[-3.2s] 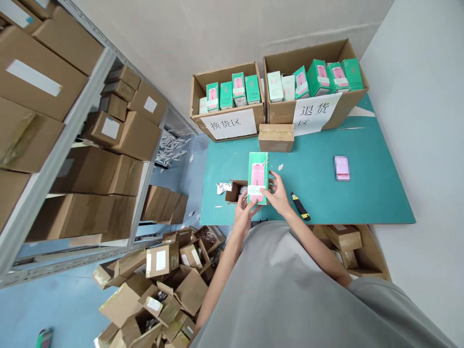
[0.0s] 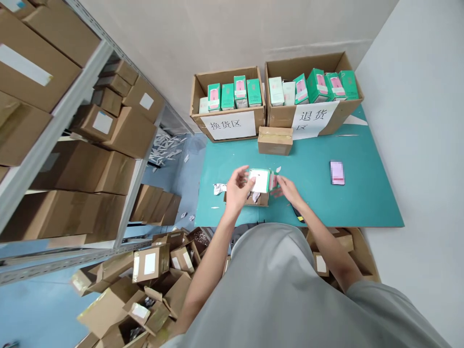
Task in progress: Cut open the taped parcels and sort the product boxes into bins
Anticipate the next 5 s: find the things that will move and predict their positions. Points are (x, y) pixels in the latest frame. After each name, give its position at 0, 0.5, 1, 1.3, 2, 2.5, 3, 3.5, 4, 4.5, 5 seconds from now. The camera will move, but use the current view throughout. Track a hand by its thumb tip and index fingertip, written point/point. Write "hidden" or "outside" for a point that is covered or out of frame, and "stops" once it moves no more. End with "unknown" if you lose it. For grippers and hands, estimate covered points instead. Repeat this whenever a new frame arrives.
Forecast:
green and pink product box: (260, 181) (267, 180) (275, 172) (271, 173) (269, 170) (262, 168) (252, 145) (188, 89) (196, 95) (199, 98) (199, 98)
left hand: (256, 177)/(248, 168) (260, 167)/(254, 162) (270, 187)/(264, 180) (270, 193)/(262, 187) (260, 195)/(261, 184) (264, 188)/(253, 180) (255, 162)/(245, 158) (194, 107)/(186, 104) (198, 108)/(197, 103) (221, 168)/(212, 165) (221, 193)/(223, 189)
right hand: (275, 175)/(271, 178) (282, 180)/(271, 189) (286, 156)/(280, 160) (284, 157)/(280, 156) (284, 161)/(280, 160) (269, 176)/(271, 169) (257, 162)/(261, 156) (194, 109)/(197, 102) (198, 109)/(194, 108) (248, 154)/(249, 154) (269, 182)/(270, 182)

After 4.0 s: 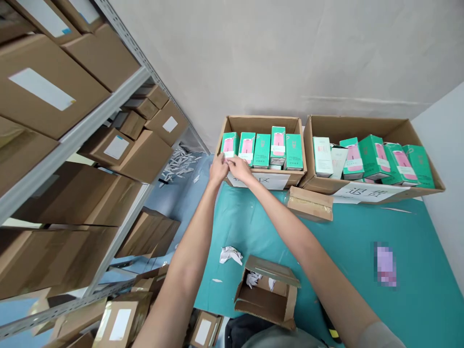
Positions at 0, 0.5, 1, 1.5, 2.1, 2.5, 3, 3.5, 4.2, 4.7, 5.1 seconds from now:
open small cardboard box with paper stuffing: (267, 292) (267, 292) (267, 292) (276, 298) (276, 283) (267, 308) outside outside hidden hidden hidden
crumpled white paper: (231, 255) (231, 255) (230, 261) (269, 293) (262, 293) (262, 293) (262, 293) (262, 293) hidden hidden hidden
left hand: (228, 159)/(227, 151) (239, 229)/(229, 220) (234, 266)/(236, 257) (276, 300)/(266, 273) (247, 272)/(255, 270) (233, 314)/(242, 305) outside outside outside outside outside
right hand: (228, 161)/(223, 158) (283, 238)/(281, 230) (308, 289)/(305, 275) (308, 295)/(304, 287) (297, 306)/(294, 285) (288, 319)/(284, 291) outside/(207, 345) outside outside outside outside

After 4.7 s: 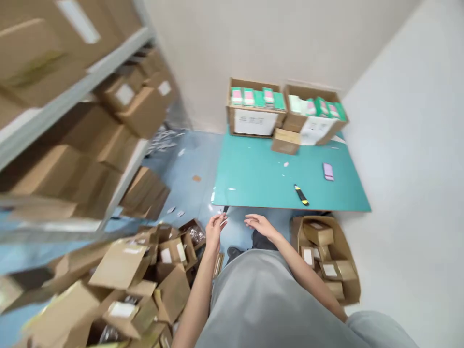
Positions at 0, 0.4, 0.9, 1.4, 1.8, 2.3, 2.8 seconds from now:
left hand: (224, 214)/(221, 216) (280, 207)/(275, 211) (323, 216)/(316, 215) (352, 236)/(342, 237) (350, 256)/(340, 256) (347, 262)/(340, 261) (336, 256)/(335, 256)
right hand: (245, 221)/(243, 218) (285, 217)/(282, 214) (313, 218)/(309, 211) (340, 234)/(334, 229) (341, 251)/(330, 245) (338, 256)/(331, 252) (341, 259)/(348, 273)

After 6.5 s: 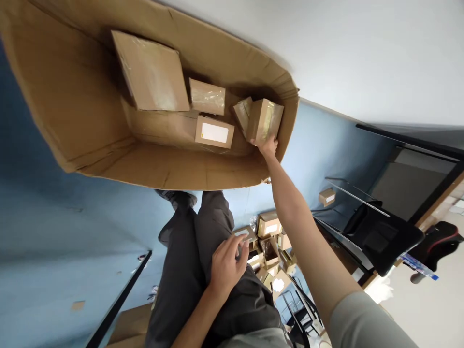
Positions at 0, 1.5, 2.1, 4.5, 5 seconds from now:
left hand: (246, 242)/(250, 236) outside unknown

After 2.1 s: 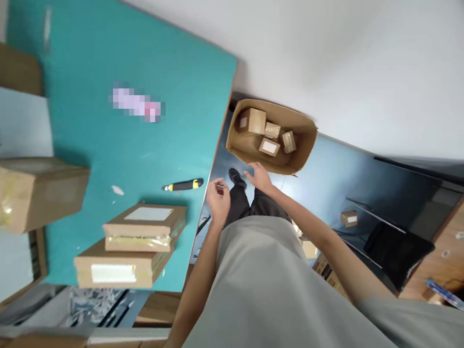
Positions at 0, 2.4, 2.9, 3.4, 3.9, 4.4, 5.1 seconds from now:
medium taped parcel with white label: (120, 265) (120, 265) (120, 265) (120, 265) (102, 282) (91, 265) (68, 252)
small narrow taped parcel: (145, 227) (145, 227) (145, 227) (145, 227) (144, 230) (137, 216) (93, 207)
large taped parcel: (253, 121) (225, 223) outside (105, 341) (134, 285) (111, 283) (79, 281)
left hand: (223, 185)/(222, 180) (178, 290)/(187, 254) outside unknown
right hand: (244, 171)/(245, 166) (271, 231)/(248, 208) unknown

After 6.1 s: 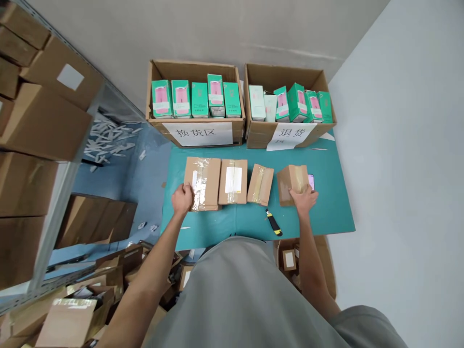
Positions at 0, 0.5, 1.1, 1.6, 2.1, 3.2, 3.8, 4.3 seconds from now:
medium taped parcel with white label: (233, 182) (237, 181) (233, 160) stops
small narrow taped parcel: (260, 185) (259, 184) (255, 162) (256, 158) (258, 167) (259, 195) (233, 220) (219, 214)
large taped parcel: (202, 183) (206, 182) (205, 163) stops
small plain parcel with tape stripe: (293, 184) (282, 183) (274, 157) stops
left hand: (187, 183)/(190, 187) (190, 183)/(191, 182) (189, 161)/(191, 163) (189, 160)/(191, 164) (189, 162)/(189, 161) (257, 196)/(260, 183) (221, 222)/(220, 217) (199, 223)/(204, 223)
right hand: (290, 189)/(308, 184) (273, 191)/(289, 186) (267, 166)/(279, 161) (249, 173)/(252, 166) (249, 190)/(253, 180) (253, 226)/(253, 220) (236, 235)/(243, 218) (237, 215)/(235, 209)

